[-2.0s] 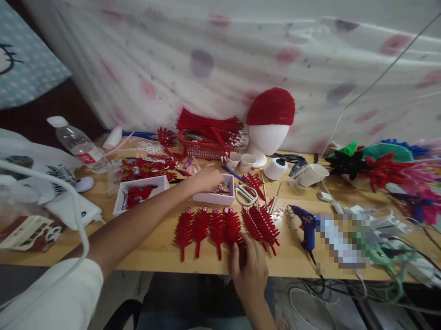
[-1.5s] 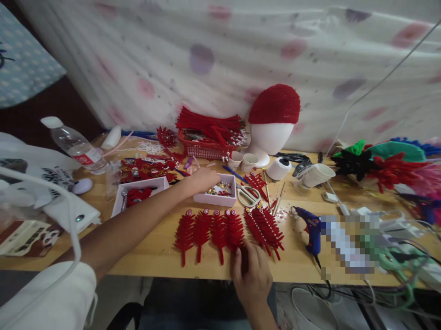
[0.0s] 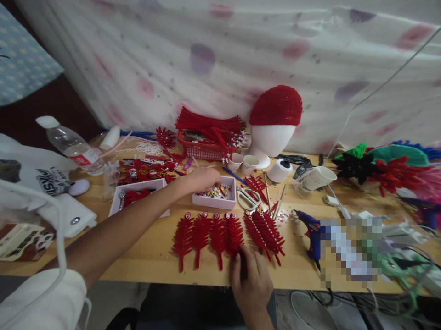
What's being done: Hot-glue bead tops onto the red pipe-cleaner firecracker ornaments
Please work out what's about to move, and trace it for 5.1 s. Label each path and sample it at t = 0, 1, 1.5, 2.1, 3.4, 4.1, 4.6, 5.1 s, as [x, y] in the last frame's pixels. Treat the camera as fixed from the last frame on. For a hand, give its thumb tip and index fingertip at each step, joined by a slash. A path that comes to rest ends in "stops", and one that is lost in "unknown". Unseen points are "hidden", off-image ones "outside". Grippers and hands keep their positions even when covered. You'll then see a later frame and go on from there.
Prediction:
left hand: [211, 185]/[216, 191] [214, 191]/[212, 195] [222, 182]/[220, 186] [226, 179]/[216, 185] [216, 193]/[214, 196] [226, 182]/[227, 190] [220, 195]/[225, 200] [223, 194]/[222, 196]

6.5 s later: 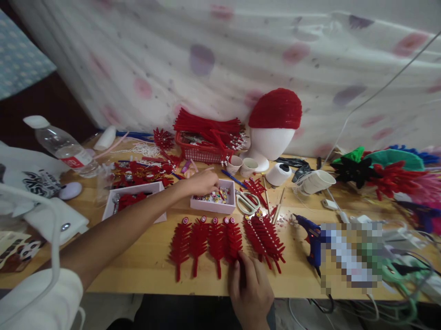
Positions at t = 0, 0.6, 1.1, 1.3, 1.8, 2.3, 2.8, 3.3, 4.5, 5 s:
small round black-and-white beads: hidden [212, 184] [203, 193] [181, 202] [167, 235] [169, 238] [166, 240] [168, 241] [175, 243] [196, 223]
left hand: [218, 190]/[216, 194] [212, 177]/[221, 178] [200, 188]/[208, 184] [177, 197]/[186, 188] [165, 231]/[174, 220] [167, 235]/[174, 224] [165, 236]/[171, 225] [167, 238]/[172, 229] [171, 236]/[180, 229] [186, 214]/[198, 207]
right hand: [237, 263]/[238, 252] [238, 264]/[239, 255] [246, 268]/[245, 257] [242, 230]/[234, 223] [220, 189]/[208, 191] [219, 191]/[215, 193] [220, 193]/[219, 195] [224, 193]/[224, 195] [229, 177]/[235, 186] [202, 217]/[205, 220]

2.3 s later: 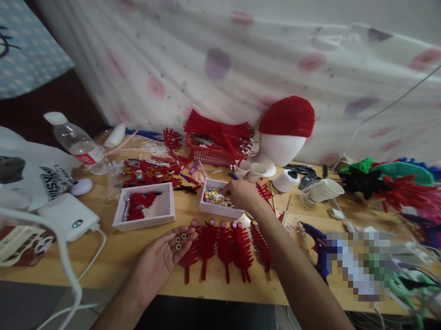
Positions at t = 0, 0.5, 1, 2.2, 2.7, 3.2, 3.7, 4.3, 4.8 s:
small round black-and-white beads: [180, 241] [177, 242] [179, 244] [185, 246] [208, 227] [216, 224] [210, 227] [194, 231] [190, 239]
left hand: [178, 237]/[185, 227] [176, 238]/[182, 228] [177, 240]/[183, 232] [181, 239]/[190, 232] [198, 218]/[210, 212] [199, 210]/[219, 207] [198, 218]/[214, 213] [183, 222]/[198, 214] [182, 229]/[195, 221]
right hand: [228, 195]/[224, 197] [228, 197]/[227, 199] [233, 197]/[232, 199] [244, 183]/[248, 192] [217, 222]/[218, 225] [206, 249]/[198, 246] [201, 249]/[198, 256] [222, 192]/[222, 194] [222, 188]/[224, 191]

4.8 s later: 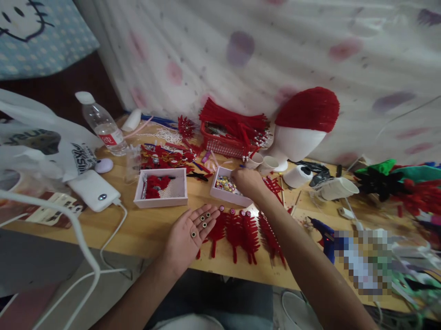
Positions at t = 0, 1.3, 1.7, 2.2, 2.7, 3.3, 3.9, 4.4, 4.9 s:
red pipe-cleaner firecracker ornament: [203, 233] [203, 233] [202, 227] [199, 228] [200, 228] [201, 232] [202, 234] [195, 237] [188, 245]
left hand: [196, 211]/[209, 204] [193, 241]/[189, 235] [202, 234]/[200, 222] [191, 227]/[185, 223] [194, 220]/[190, 219] [207, 206]/[208, 210] [204, 199]/[204, 204] [195, 216]/[192, 219] [189, 254]/[184, 264]
right hand: [235, 177]/[235, 180] [233, 252]/[228, 251] [227, 251]/[220, 250] [242, 258]/[236, 255] [233, 255]/[229, 254] [198, 254]/[199, 262] [207, 261]/[202, 268] [196, 262]/[190, 268] [191, 285]/[184, 291]

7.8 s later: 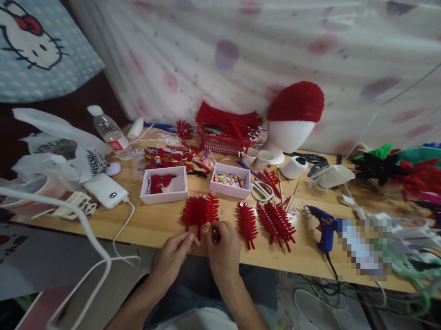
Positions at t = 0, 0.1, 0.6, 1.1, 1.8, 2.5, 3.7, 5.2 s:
red pipe-cleaner firecracker ornament: [245, 222] [245, 222] [245, 222] [244, 219] [220, 214] stops
red pipe-cleaner firecracker ornament: [249, 223] [249, 223] [249, 223] [248, 221] [226, 215] [236, 211] [235, 218] [235, 218]
blue hot glue gun: [327, 225] [327, 225] [327, 225] [327, 225] [327, 225] [327, 225] [327, 225] [268, 214]
left hand: [195, 232]/[196, 246] [194, 232]/[195, 246] [195, 234]/[199, 243] [206, 239]/[209, 247] [204, 240]/[208, 250] [217, 246]/[221, 249] [228, 233]/[227, 246] [238, 245]/[238, 242]
right hand: [212, 227]/[207, 230] [211, 227]/[206, 230] [212, 226]/[207, 232] [247, 236]/[251, 240] [227, 236]/[225, 237] [240, 234]/[238, 235] [343, 254]/[358, 254] [262, 219]/[263, 223]

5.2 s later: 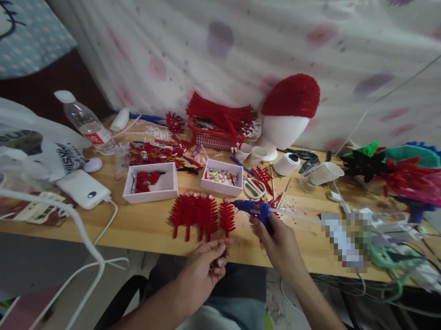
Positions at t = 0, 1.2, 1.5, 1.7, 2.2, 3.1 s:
blue hot glue gun: [260, 212] [252, 208] stops
left hand: [228, 246]/[229, 242] [229, 248]/[231, 239] [229, 250]/[230, 240] [229, 249]/[230, 240] [229, 250]/[230, 242] [227, 226]/[229, 216]
right hand: [254, 218]/[254, 222] [248, 215]/[249, 216] [248, 215]/[249, 217] [247, 215]/[248, 217] [249, 216]/[249, 217] [248, 216]/[247, 213]

